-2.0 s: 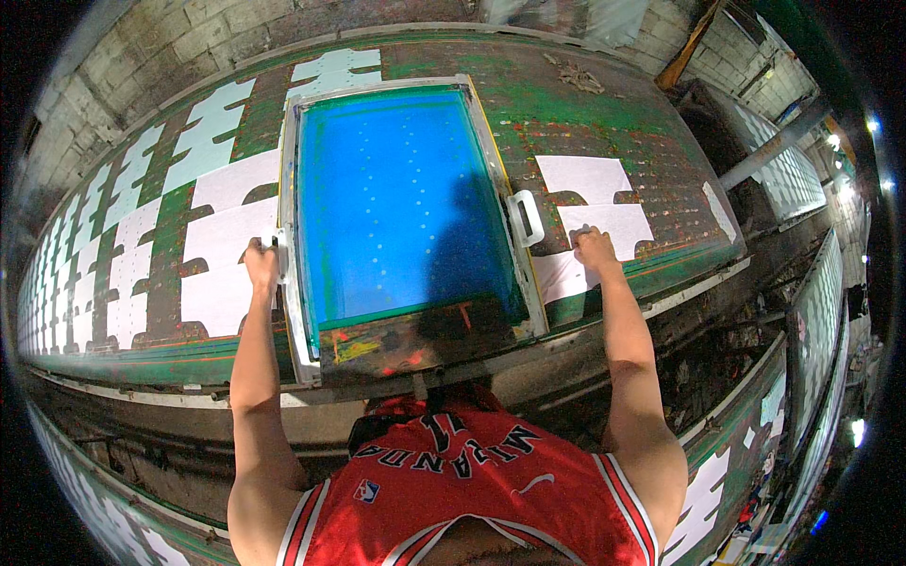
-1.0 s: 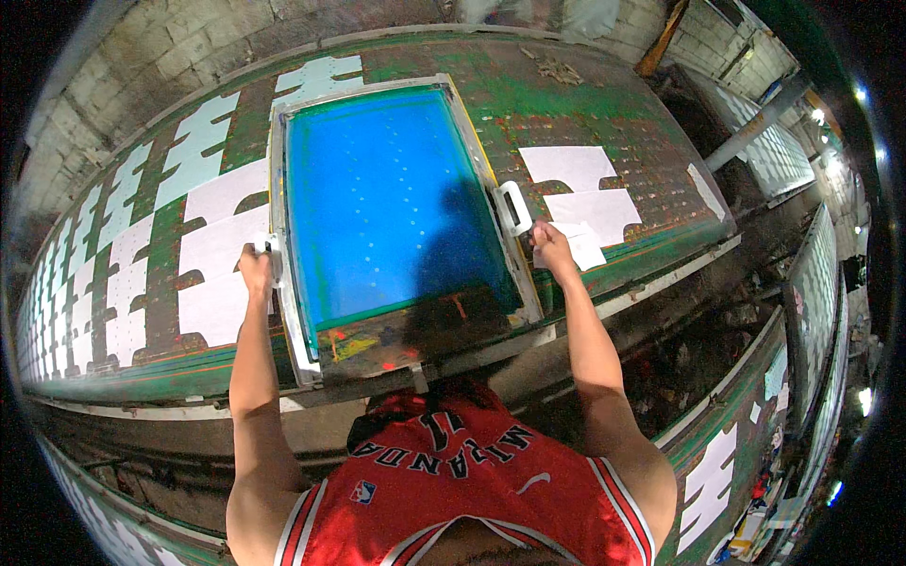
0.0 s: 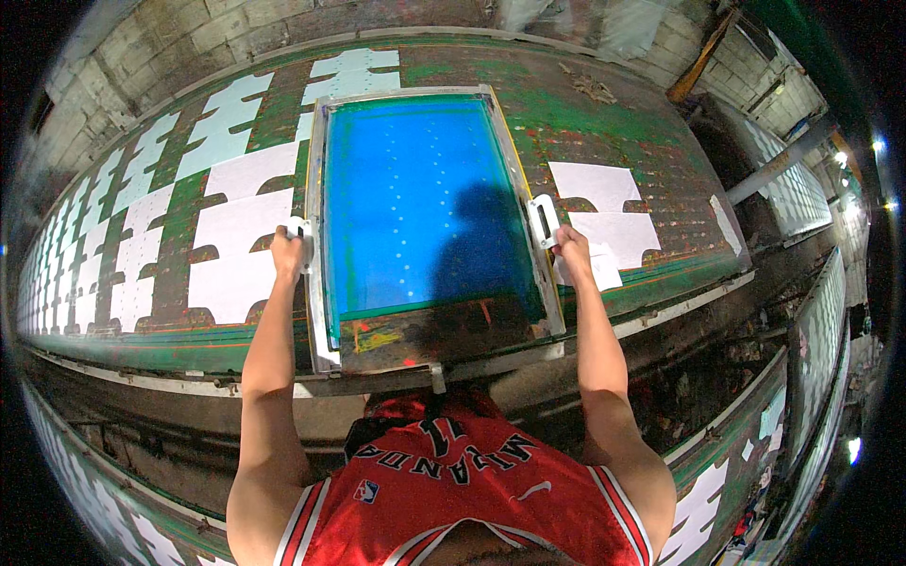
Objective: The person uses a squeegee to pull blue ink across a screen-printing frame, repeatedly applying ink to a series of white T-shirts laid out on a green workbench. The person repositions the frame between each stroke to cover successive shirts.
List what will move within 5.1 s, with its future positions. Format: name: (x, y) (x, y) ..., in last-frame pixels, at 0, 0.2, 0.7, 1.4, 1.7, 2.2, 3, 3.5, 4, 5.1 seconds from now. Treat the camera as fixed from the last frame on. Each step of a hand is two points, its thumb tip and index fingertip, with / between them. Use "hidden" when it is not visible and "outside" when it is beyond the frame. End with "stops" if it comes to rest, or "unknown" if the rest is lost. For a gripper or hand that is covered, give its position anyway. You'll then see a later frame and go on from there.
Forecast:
blue screen-printing frame: (428, 216) (428, 217) (425, 220) (422, 219) (423, 217) (424, 219) (422, 217) (412, 209) (411, 207) (420, 220)
paint-stained wooden squeegee: (437, 333) (438, 333) (436, 334) (437, 336) (434, 335) (434, 308) (440, 273) (422, 140) (415, 100) (441, 289)
left hand: (295, 240)/(291, 232) (296, 239)/(292, 231) (296, 239)/(289, 227) (298, 239)/(289, 226) (302, 235)/(301, 219) (305, 235)/(302, 215) (304, 235)/(302, 218) (304, 243)/(298, 225) (305, 244)/(296, 226) (303, 236)/(297, 219)
right hand: (557, 229)/(552, 227) (557, 230)/(552, 227) (558, 236)/(553, 227) (474, 346)/(468, 319) (476, 364)/(454, 335) (451, 313)/(449, 302) (455, 282)/(450, 264) (434, 140)/(429, 136) (434, 102)/(436, 99) (461, 301)/(454, 283)

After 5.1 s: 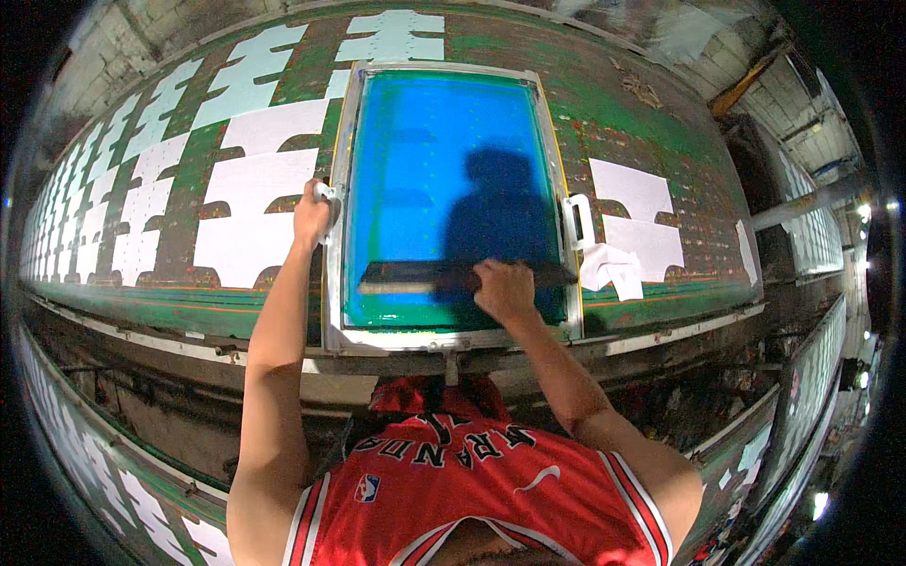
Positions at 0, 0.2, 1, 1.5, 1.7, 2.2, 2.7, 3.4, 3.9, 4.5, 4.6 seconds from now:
paint-stained wooden squeegee: (466, 276) (466, 324) (468, 310) (468, 310) (466, 259) (461, 123) (460, 85) (471, 170) (470, 312) (463, 327) (463, 327)
left hand: (324, 201)/(319, 182) (323, 199)/(318, 178) (324, 196)/(320, 175) (324, 201)/(321, 180) (326, 202)/(319, 182) (323, 210)/(319, 189) (326, 215)/(320, 193) (329, 213)/(322, 191) (337, 209)/(326, 185) (330, 216)/(330, 193) (331, 212)/(332, 194)
right hand: (484, 292)/(480, 272) (483, 344)/(478, 319) (486, 323)/(485, 313) (476, 334)/(476, 307) (478, 275)/(473, 255) (465, 128)/(465, 122) (467, 87)/(467, 84) (480, 173)/(476, 169) (478, 330)/(474, 310) (485, 351)/(478, 316) (515, 317)/(514, 286)

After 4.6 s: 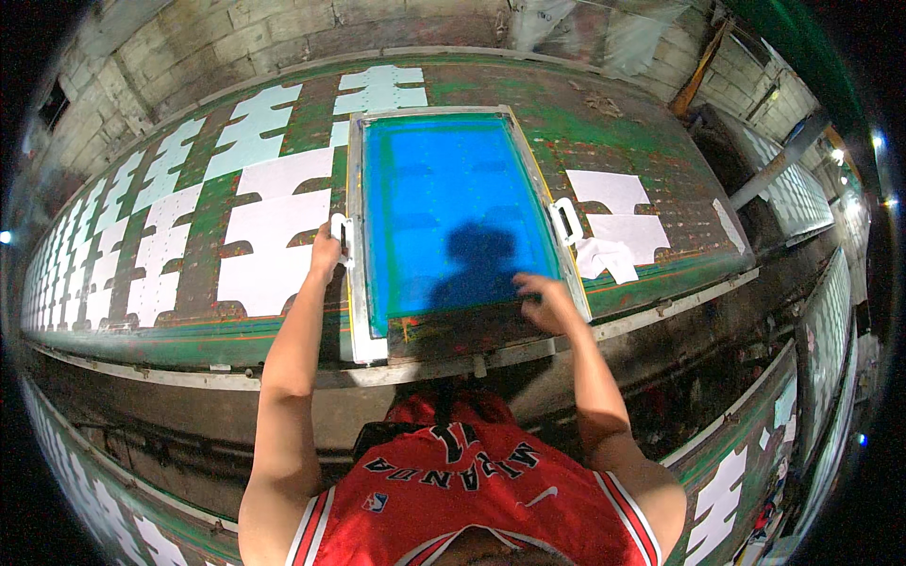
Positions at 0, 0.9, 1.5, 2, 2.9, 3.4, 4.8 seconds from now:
blue screen-printing frame: (453, 222) (454, 220) (511, 203) (604, 290) (618, 464) (628, 549) outside
paint-stained wooden squeegee: (476, 331) (476, 331) (490, 344) (481, 394) (414, 420) (477, 442) (589, 467)
left hand: (337, 238)/(336, 223) (328, 229)/(331, 235) (348, 170)/(354, 178) (475, 139)/(477, 150) (599, 147)/(616, 162) (734, 275)/(751, 294) (810, 457)/(814, 463)
right hand: (524, 307)/(518, 277) (564, 230)/(571, 217) (623, 264)/(639, 246) (667, 416)/(698, 407) outside outside outside

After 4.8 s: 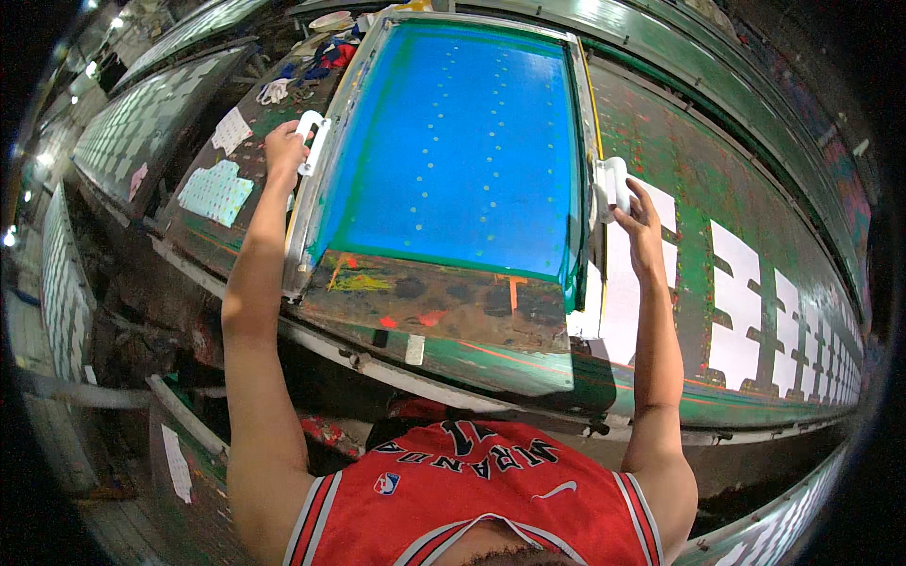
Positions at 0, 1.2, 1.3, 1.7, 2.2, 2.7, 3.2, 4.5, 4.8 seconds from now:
blue screen-printing frame: (460, 167) (417, 199) (417, 201) (411, 202) (414, 206) (426, 213) (426, 216) (438, 227) (438, 225)
paint-stained wooden squeegee: (439, 304) (407, 332) (409, 331) (401, 328) (405, 326) (415, 325) (416, 326) (432, 299) (421, 328)
left hand: (298, 137)/(300, 122) (306, 173)/(309, 160) (307, 176)/(311, 163) (300, 173)/(302, 161) (303, 181)/(306, 169) (315, 183)/(318, 172) (320, 186)/(324, 180) (334, 186)/(343, 170) (334, 186)/(341, 171)
right hand: (615, 210)/(625, 179) (546, 274)/(573, 252) (547, 274)/(574, 252) (537, 273)/(565, 249) (538, 279)/(567, 257) (550, 281)/(578, 264) (551, 279)/(568, 268) (403, 316)/(407, 310) (404, 342)/(409, 334)

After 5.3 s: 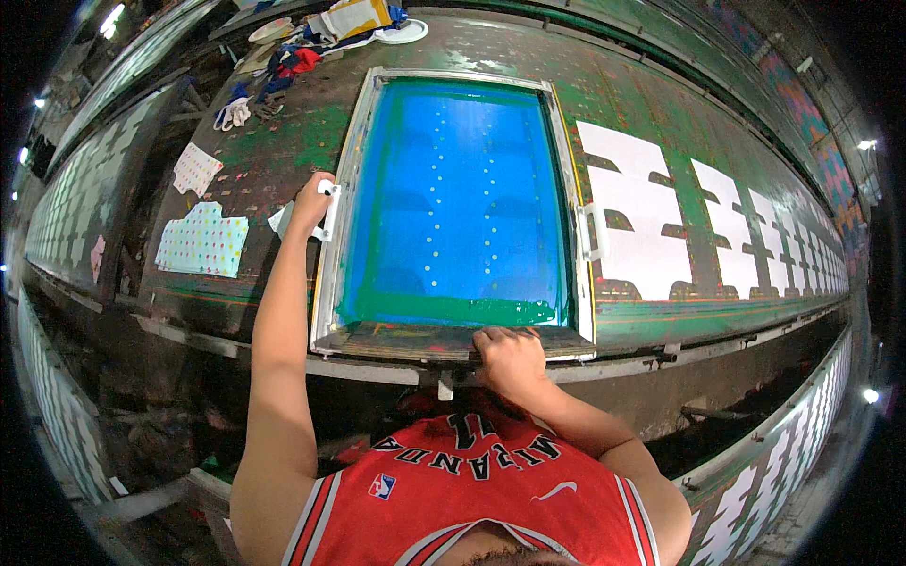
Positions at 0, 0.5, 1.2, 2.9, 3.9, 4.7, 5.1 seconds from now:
paint-stained wooden squeegee: (460, 341) (458, 342) (451, 344) (466, 85) (454, 258) (461, 322) (479, 166)
right hand: (487, 366)/(485, 347) (487, 356)/(487, 340) (478, 362)/(483, 343) (482, 88)/(486, 84) (466, 266)/(467, 258) (474, 337)/(475, 324) (488, 169)/(492, 171)

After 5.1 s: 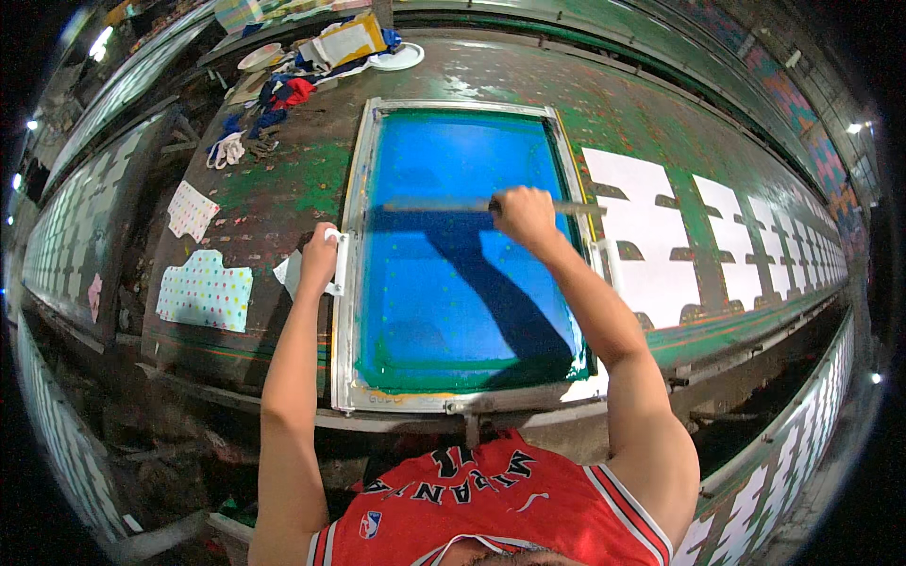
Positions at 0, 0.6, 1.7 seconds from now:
paint-stained wooden squeegee: (491, 208) (475, 122) (484, 388)
right hand: (501, 211)/(505, 212) (485, 123)/(489, 120) (492, 406)/(489, 384)

